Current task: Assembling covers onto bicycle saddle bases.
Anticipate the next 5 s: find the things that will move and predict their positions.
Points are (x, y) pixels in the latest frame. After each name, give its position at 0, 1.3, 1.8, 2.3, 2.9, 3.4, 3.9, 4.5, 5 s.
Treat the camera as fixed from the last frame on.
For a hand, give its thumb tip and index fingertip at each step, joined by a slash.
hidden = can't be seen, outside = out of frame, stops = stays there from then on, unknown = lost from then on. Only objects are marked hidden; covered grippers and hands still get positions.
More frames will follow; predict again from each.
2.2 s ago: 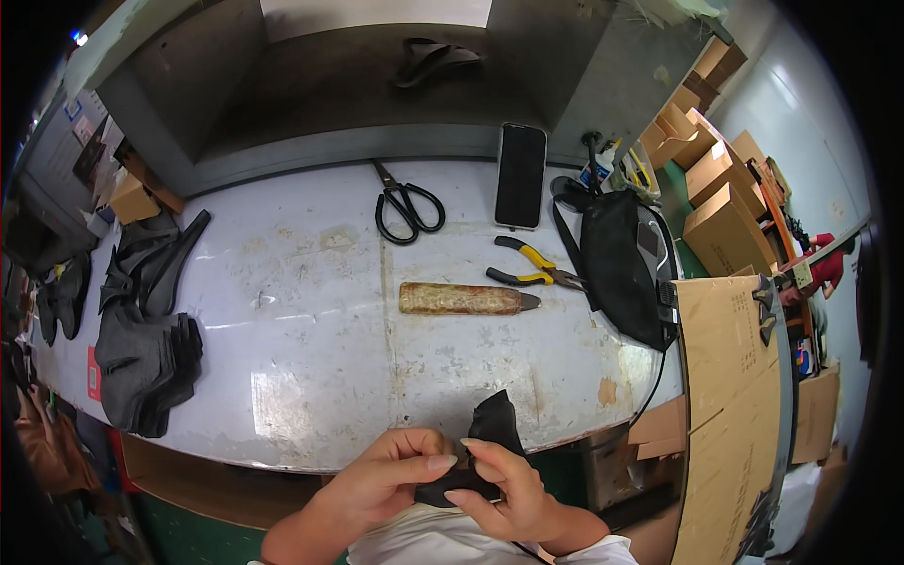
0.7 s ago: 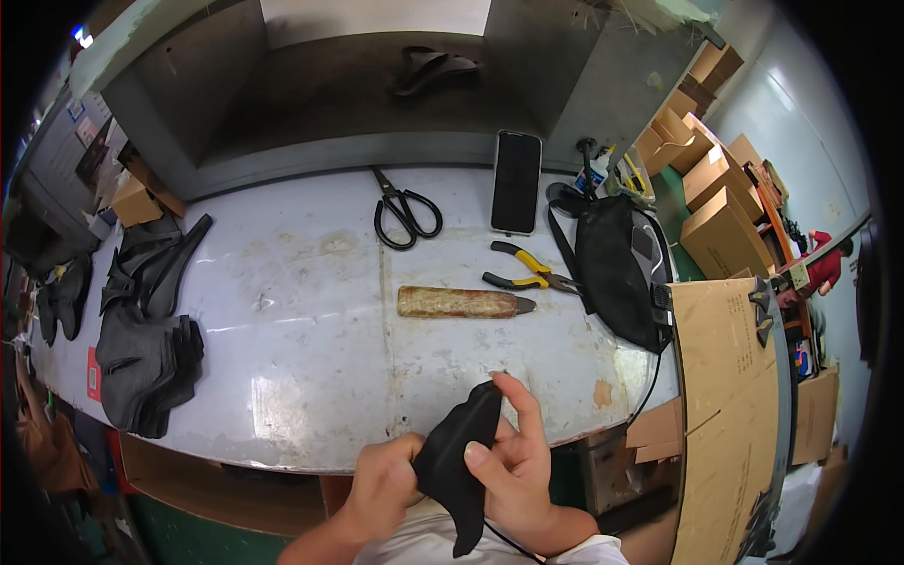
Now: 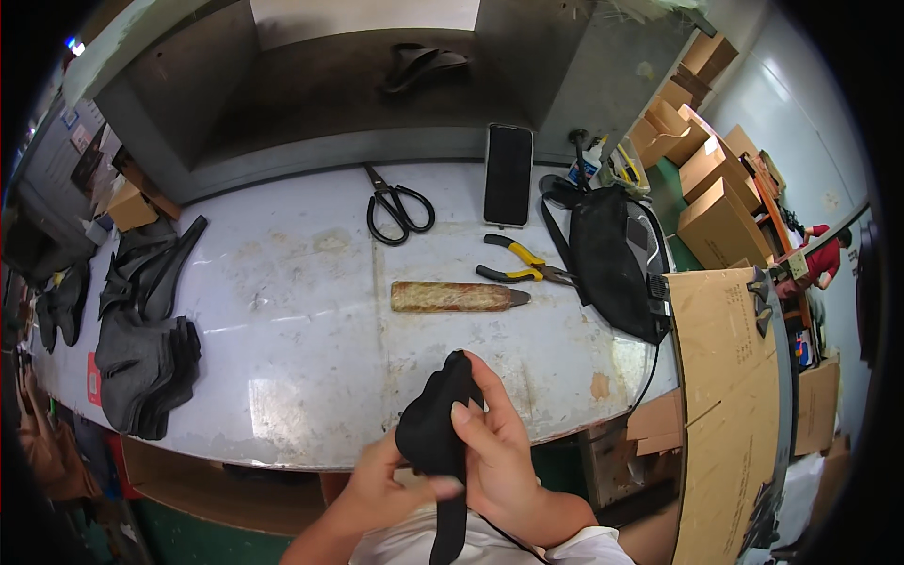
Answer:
smooth black V-shaped saddle piece: hidden (768, 505) (755, 497) (729, 503) (465, 484) (372, 403) (253, 377) (377, 381) (337, 398)
left hand: (454, 479)/(439, 424) (346, 440)/(330, 441) (352, 404)/(338, 400) (361, 422)/(353, 431) (387, 441)/(427, 409) (372, 419)/(388, 396) (282, 432)/(269, 380) (322, 383)/(301, 365) (190, 383)/(173, 371)
right hand: (464, 409)/(468, 362) (746, 502)/(746, 502) (757, 505)/(757, 496) (822, 473)/(814, 465) (561, 437)/(556, 433) (439, 469)/(432, 452) (587, 478)/(589, 474) (601, 439)/(604, 432) (447, 461)/(445, 455)

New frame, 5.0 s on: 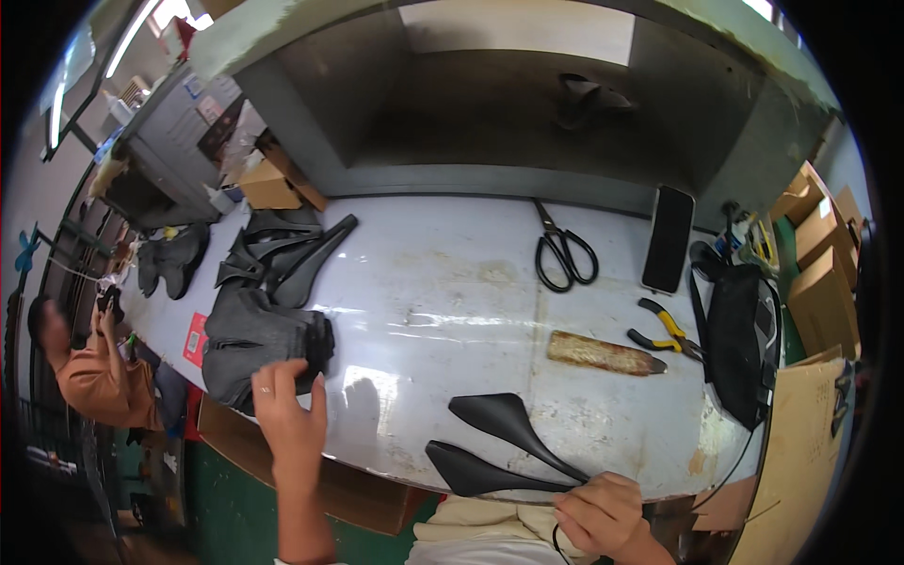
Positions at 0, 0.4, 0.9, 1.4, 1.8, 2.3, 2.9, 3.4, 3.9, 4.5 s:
smooth black V-shaped saddle piece: (501, 446) (497, 446) (498, 447) (500, 447) (502, 446) (539, 451) (550, 451) stops
dark gray slotted saddle cover: (258, 339) (258, 339) (257, 341) (200, 336) (113, 351) (378, 392) (384, 389) (388, 396) stops
dark gray slotted saddle cover: hidden hidden hidden (262, 351) (262, 351) (262, 351) (262, 351) (251, 399) (506, 549) (658, 508)
left hand: (319, 384)/(304, 370) (280, 378)/(270, 356) (269, 361)/(260, 343) (173, 331)/(176, 326) (75, 348)/(76, 338) (449, 432)/(439, 409) (428, 416)/(428, 413) (196, 420)/(206, 407) (470, 552)/(467, 546) (530, 550)/(557, 527)
right hand: (561, 507)/(563, 502) (573, 497)/(579, 492) (566, 498)/(571, 491) (573, 491)/(578, 484) (565, 499)/(572, 464) (615, 491)/(614, 477) (558, 506)/(562, 478) (449, 482)/(448, 439) (495, 562)/(505, 541) outside

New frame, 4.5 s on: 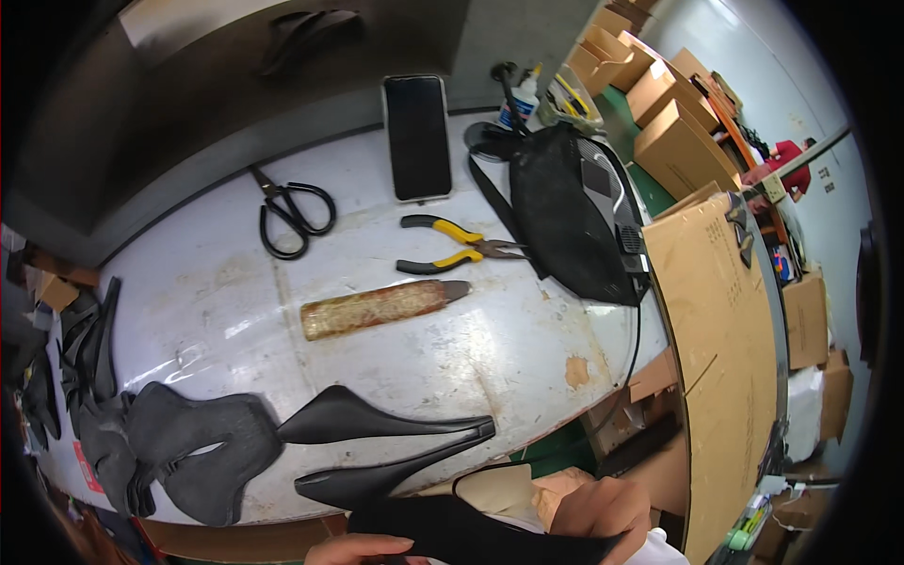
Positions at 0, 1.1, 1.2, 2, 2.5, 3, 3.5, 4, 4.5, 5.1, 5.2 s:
smooth black V-shaped saddle piece: (381, 445) hidden hidden (460, 466) (411, 510) (480, 535) (524, 507) (556, 488) (572, 481) (574, 490) (549, 480)
dark gray slotted saddle cover: (473, 534) (374, 436) (373, 437) outside outside outside outside outside outside (506, 560) (493, 549)
left hand: outside/(399, 540) (315, 478)/(263, 425) (309, 477)/(252, 427) outside (364, 564)/(359, 558) (320, 540)/(319, 531) (367, 522)/(373, 513) (397, 530)/(403, 518) (396, 536)/(402, 526) (416, 548)/(412, 539) (411, 548)/(405, 542)
right hand: outside/(586, 546) (480, 434)/(497, 429) (481, 433)/(495, 425) (530, 447)/(412, 452) (487, 533)/(486, 506) (572, 531)/(539, 465) (475, 520)/(454, 507) (445, 534)/(445, 522) (439, 540)/(423, 530) (459, 544)/(448, 534) (458, 544)/(445, 536)

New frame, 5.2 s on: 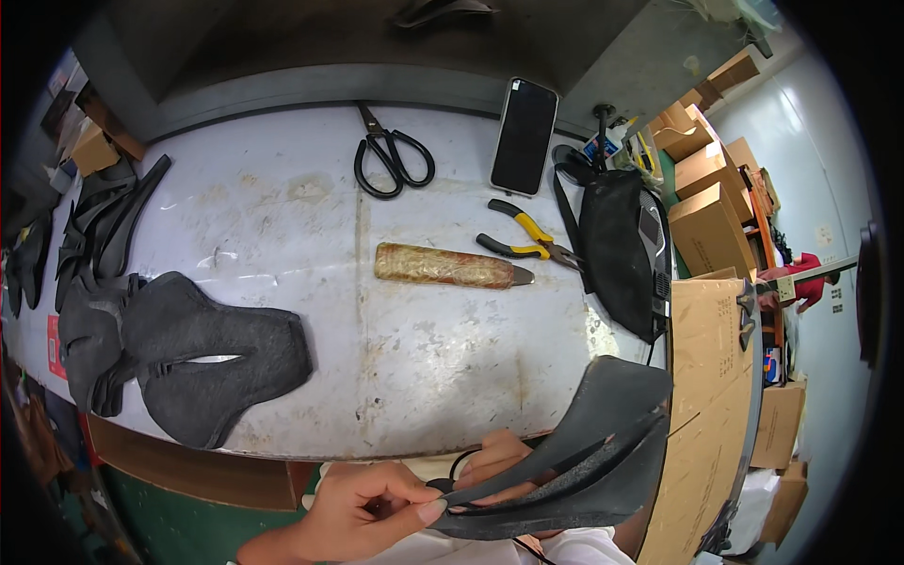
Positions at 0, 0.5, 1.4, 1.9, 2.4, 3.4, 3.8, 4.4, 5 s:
smooth black V-shaped saddle piece: (572, 463) (553, 444) (541, 434) (522, 436) (484, 441) (451, 480) (450, 492) (445, 512) (477, 486)
dark gray slotted saddle cover: (572, 487) (552, 464) (552, 449) (536, 438) (504, 427) (491, 507) (484, 510) (442, 543) (493, 511)
left hand: (435, 506)/(432, 499) (430, 514)/(451, 479) (417, 515)/(437, 481) (418, 490)/(414, 423) (436, 434)/(412, 372) (410, 484)/(414, 416) (421, 508)/(418, 420) (427, 520)/(455, 470) (433, 503)/(444, 429)
right hand: (481, 509)/(472, 498) (481, 508)/(468, 501) (461, 494)/(460, 477) (521, 473)/(481, 494) (515, 510)/(491, 513) (473, 474)/(487, 461) (479, 492)/(486, 474) (456, 518)/(472, 501) (451, 502)/(504, 408)

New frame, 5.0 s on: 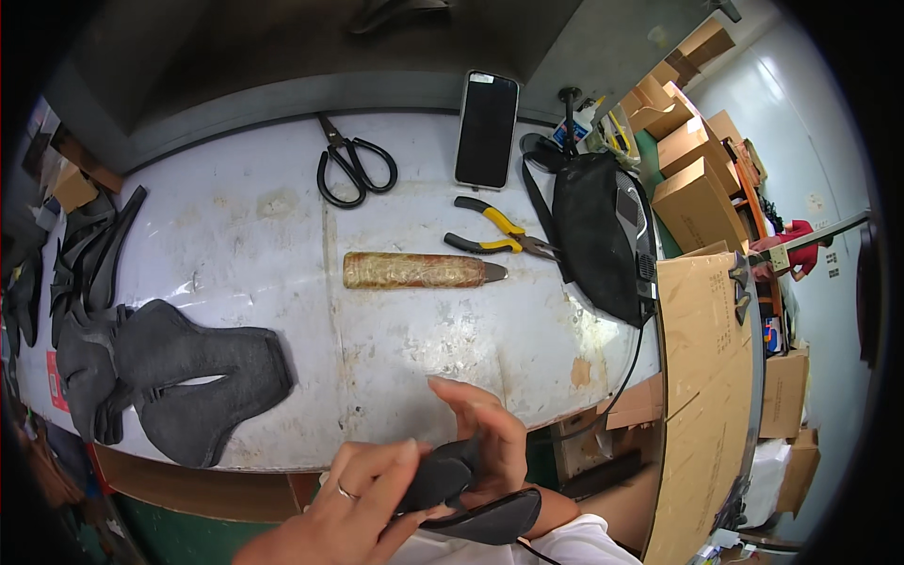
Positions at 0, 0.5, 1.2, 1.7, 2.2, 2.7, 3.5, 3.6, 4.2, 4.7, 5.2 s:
smooth black V-shaped saddle piece: (455, 492) (427, 412) (411, 443) (429, 499) (436, 514) (448, 522) (462, 503) (462, 502) (492, 487) (474, 477) (481, 479)
dark gray slotted saddle cover: (473, 516) (431, 436) (439, 428) (446, 476) (460, 494) (468, 507) (461, 513) (458, 517) (480, 524) (470, 501) (483, 504)
left hand: (417, 508)/(411, 437) (410, 497)/(317, 401) (352, 502)/(330, 457) (414, 520)/(407, 421) (420, 518)/(439, 458) (428, 531)/(453, 488) (411, 516)/(427, 470) (413, 517)/(434, 476) (425, 528)/(438, 476) (414, 516)/(420, 461) (423, 524)/(436, 470)
right hand: (432, 508)/(476, 411) (462, 473)/(458, 463) (491, 401)/(459, 418) (431, 489)/(420, 477) (460, 478)/(444, 470) (452, 485)/(458, 474) (442, 510)/(439, 482) (443, 507)/(439, 478) (477, 498)/(473, 475) (441, 522)/(397, 486) (455, 525)/(414, 498)

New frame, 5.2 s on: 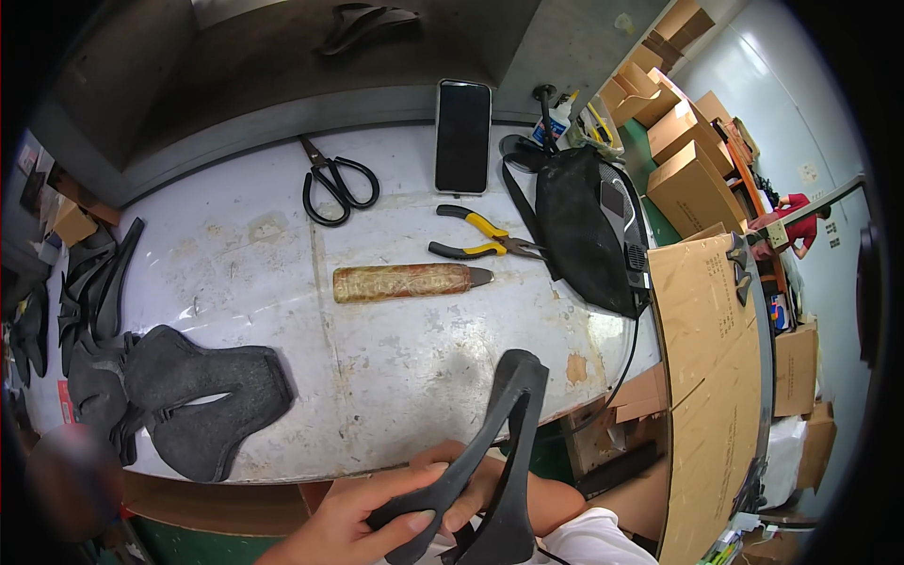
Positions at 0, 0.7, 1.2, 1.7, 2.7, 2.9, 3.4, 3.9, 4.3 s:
smooth black V-shaped saddle piece: (477, 477) (459, 451) (409, 400) (378, 379) (348, 370) (363, 403) (406, 428) (418, 452) (402, 461)
dark gray slotted saddle cover: (480, 501) (461, 457) (413, 390) (380, 369) (343, 353) (371, 385) (392, 398) (413, 415) (403, 438)
left hand: (423, 523)/(432, 469) (424, 496)/(409, 434) (384, 443)/(353, 383) (353, 441)/(306, 383) (339, 430)/(295, 374) (355, 463)/(324, 390) (376, 523)/(329, 470) (364, 525)/(312, 460) (333, 457)/(307, 433)
right hand: (452, 522)/(415, 499) (436, 500)/(413, 409) (443, 487)/(448, 526) (437, 476)/(452, 523) (412, 554)/(382, 474) (513, 469)/(482, 412) (462, 509)/(474, 471) (419, 522)/(420, 485) (403, 514)/(413, 495)

